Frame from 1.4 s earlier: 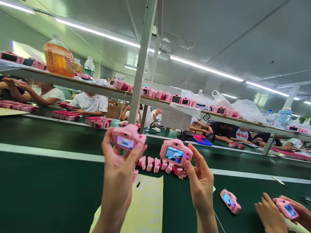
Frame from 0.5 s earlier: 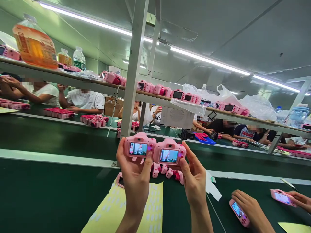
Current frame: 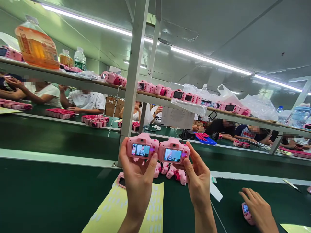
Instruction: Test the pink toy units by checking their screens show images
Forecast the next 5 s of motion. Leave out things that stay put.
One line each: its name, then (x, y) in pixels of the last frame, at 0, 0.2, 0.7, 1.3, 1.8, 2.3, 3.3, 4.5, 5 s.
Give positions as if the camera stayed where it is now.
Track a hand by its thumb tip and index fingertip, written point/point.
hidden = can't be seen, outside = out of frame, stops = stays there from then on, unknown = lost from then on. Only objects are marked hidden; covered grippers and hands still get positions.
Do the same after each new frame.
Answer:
pink toy camera: (142, 148) (143, 148) (143, 147) (142, 149) (143, 150) (131, 149) (93, 151) (70, 155) (71, 156)
pink toy camera: (173, 153) (174, 152) (173, 151) (165, 152) (164, 153) (157, 154) (134, 178) hidden (126, 195)
left hand: (154, 152)/(128, 137) (155, 152)/(129, 137) (155, 151)/(129, 137) (154, 152)/(132, 142) (154, 153)/(134, 142) (143, 147)/(120, 142) (114, 150)/(74, 145) (92, 153)/(43, 148) (99, 153)/(44, 146)
right hand: (183, 157)/(187, 143) (184, 158)/(187, 143) (182, 156)/(185, 142) (173, 151)/(172, 145) (171, 151)/(171, 146) (166, 157)/(165, 147) (147, 177)/(146, 162) unknown

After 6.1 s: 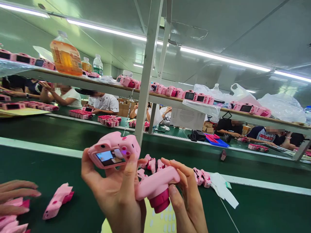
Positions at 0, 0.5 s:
pink toy camera: (114, 151) (122, 154)
pink toy camera: (157, 186) (163, 183)
left hand: (135, 150)/(93, 142) (149, 153)/(98, 144)
right hand: (171, 180)/(168, 164) (173, 180)/(171, 159)

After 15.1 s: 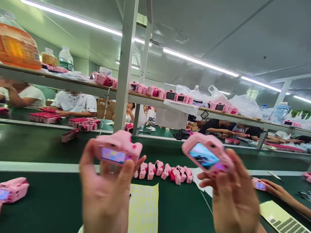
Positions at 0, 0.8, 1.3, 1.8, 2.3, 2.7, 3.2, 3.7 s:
pink toy camera: (118, 149) (137, 148) (138, 148) (137, 149) (136, 150) (137, 150) (129, 149) (108, 149)
pink toy camera: (208, 155) (169, 152) (169, 153) (163, 151) (158, 152) (159, 152) (153, 156) (139, 178)
left hand: (127, 157)/(98, 140) (150, 151)/(121, 140) (149, 152)/(121, 141) (149, 150)/(124, 143) (145, 151)/(124, 144) (147, 151)/(125, 144) (140, 149)/(118, 143) (125, 149)/(94, 140)
right hand: (217, 180)/(219, 161) (179, 156)/(179, 143) (181, 158)/(181, 144) (172, 150)/(170, 145) (166, 150)/(164, 146) (167, 150)/(165, 146) (161, 158)/(160, 149) (149, 192)/(150, 176)

